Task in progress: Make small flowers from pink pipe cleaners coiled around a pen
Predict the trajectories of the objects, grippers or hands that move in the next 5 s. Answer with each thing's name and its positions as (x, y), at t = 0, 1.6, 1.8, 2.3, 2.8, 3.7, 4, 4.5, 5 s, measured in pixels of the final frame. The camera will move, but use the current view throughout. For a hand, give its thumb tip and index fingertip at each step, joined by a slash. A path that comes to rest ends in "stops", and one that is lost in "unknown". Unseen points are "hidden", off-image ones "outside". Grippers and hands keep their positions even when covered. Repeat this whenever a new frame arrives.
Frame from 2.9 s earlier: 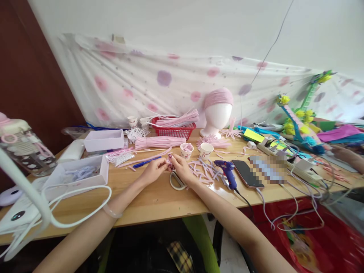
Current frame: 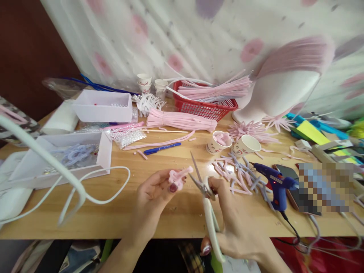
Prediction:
small pink pipe cleaner flower: (177, 178) (193, 142) (207, 132) (208, 134) hidden hidden hidden hidden hidden
scissors with pale green handles: (208, 200) (199, 180) (198, 181) (201, 189) stops
blue pen: (162, 148) (162, 148) (162, 148) (162, 148) (162, 148) (162, 148) (162, 148) (169, 152) (166, 158)
pink pipe cleaner: (154, 145) (154, 145) (154, 145) (154, 145) (154, 145) (154, 145) (154, 145) (173, 162) (174, 172)
left hand: (178, 183)/(179, 172) (222, 156)/(220, 143) (229, 138)/(236, 133) unknown
right hand: (193, 236)/(205, 190) (212, 185)/(208, 185) (216, 185)/(211, 188) unknown

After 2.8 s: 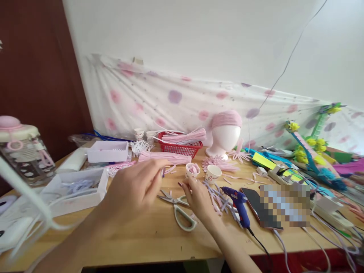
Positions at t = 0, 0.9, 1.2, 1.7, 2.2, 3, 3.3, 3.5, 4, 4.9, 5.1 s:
blue pen: (152, 178) (152, 178) (152, 178) (152, 181) (150, 186) (155, 209) (162, 210) (162, 203) (157, 173) (161, 182) (163, 191)
pink pipe cleaner: (143, 175) (143, 175) (143, 175) (155, 188) (155, 197) (154, 205) (154, 207) (152, 205) (151, 178) (159, 186) (157, 194)
right hand: (182, 182)/(182, 188) (167, 184)/(165, 180) (166, 181)/(164, 178) (169, 178)/(167, 176) (166, 180)/(163, 179) (164, 183)/(159, 183) (164, 184)/(160, 183) (165, 182)/(161, 180) (158, 190)/(156, 186) (164, 185)/(162, 189) (167, 178)/(167, 184)

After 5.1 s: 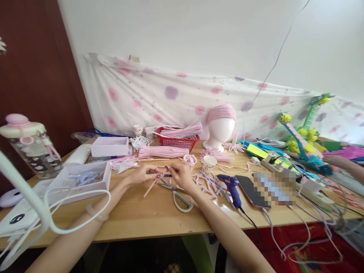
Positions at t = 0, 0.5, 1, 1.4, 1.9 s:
blue pen: (163, 175) (162, 168) (164, 166) (161, 160) (160, 169)
pink pipe cleaner: (158, 177) (160, 171) (161, 168) (159, 164) (156, 172)
left hand: (160, 177)/(162, 175) (162, 170)/(167, 166) (161, 166)/(164, 166) (160, 163)/(161, 163) (158, 170)/(159, 175)
right hand: (167, 167)/(166, 173) (164, 173)/(163, 179) (168, 169)/(168, 171) (165, 173)/(161, 174) (172, 164)/(177, 175)

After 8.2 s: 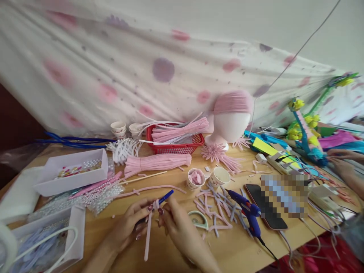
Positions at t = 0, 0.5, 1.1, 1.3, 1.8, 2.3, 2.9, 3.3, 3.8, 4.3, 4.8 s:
blue pen: (157, 204) (155, 202) (157, 206) (158, 206) (160, 211) (159, 213) (160, 212) (161, 211) (161, 209) (165, 231) (162, 211)
pink pipe cleaner: (154, 209) (154, 207) (157, 210) (158, 209) (160, 214) (158, 216) (158, 216) (159, 216) (159, 213) (160, 233) (161, 215)
left hand: (156, 207)/(160, 204) (157, 205)/(158, 202) (155, 208)/(157, 207) (157, 209)/(157, 206) (157, 213)/(155, 214) (157, 216)/(155, 214) (158, 217)/(157, 212) (158, 217)/(158, 212) (160, 214)/(161, 210) (159, 237)/(161, 234) (162, 217)/(167, 211)
right hand: (162, 211)/(157, 209) (166, 221)/(156, 217) (166, 219)/(161, 225) (166, 217)/(164, 215) (169, 216)/(160, 212) (168, 216)/(160, 215) (168, 216)/(159, 211) (168, 216)/(162, 212) (170, 214)/(164, 199) (170, 215)/(172, 223) (169, 222)/(167, 234)

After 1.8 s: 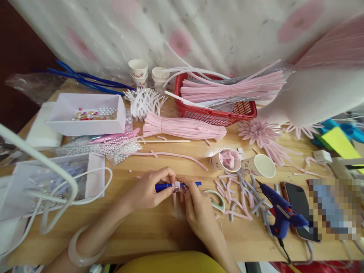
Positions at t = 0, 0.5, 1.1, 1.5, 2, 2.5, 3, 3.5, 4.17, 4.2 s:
blue pen: (178, 185) (177, 187) (178, 187) (180, 187) (180, 185) (182, 211) (182, 189) (183, 197) (183, 194) (184, 194)
pink pipe cleaner: (177, 187) (175, 189) (174, 189) (175, 189) (177, 187) (177, 212) (179, 192) (179, 198) (182, 196) (183, 196)
left hand: (175, 187)/(172, 187) (174, 189)/(172, 187) (175, 192)/(175, 187) (175, 191)/(176, 187) (178, 190)/(180, 186) (175, 216)/(177, 212) (181, 197)/(187, 189) (182, 203)/(186, 204) (179, 206)/(187, 193) (179, 204)/(187, 192)
right hand: (186, 191)/(177, 183) (185, 191)/(176, 186) (185, 191)/(176, 183) (185, 191)/(179, 184) (188, 190)/(183, 173) (192, 199)/(191, 206) (186, 200)/(183, 211) (201, 212)/(198, 221) (194, 197)/(195, 211) (193, 199)/(194, 213)

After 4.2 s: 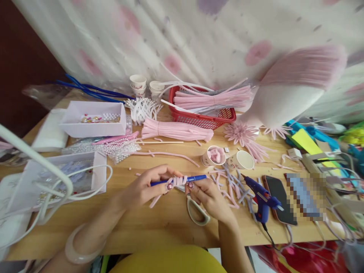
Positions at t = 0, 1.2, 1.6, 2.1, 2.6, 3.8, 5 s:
blue pen: (179, 180) (180, 190) (179, 188) (178, 184) (177, 180) (190, 193) (161, 164)
pink pipe cleaner: (178, 182) (179, 190) (178, 188) (180, 184) (178, 181) (189, 191) (186, 210)
left hand: (175, 185)/(181, 179) (178, 193)/(176, 193) (174, 192)/(169, 189) (176, 186)/(174, 183) (175, 183)/(172, 181) (177, 197)/(175, 187) (182, 209)/(192, 207)
right hand: (186, 184)/(187, 198) (192, 183)/(185, 189) (192, 186)/(185, 188) (194, 181)/(188, 186) (186, 181)/(181, 180) (178, 192)/(180, 189) (183, 217)/(181, 212)

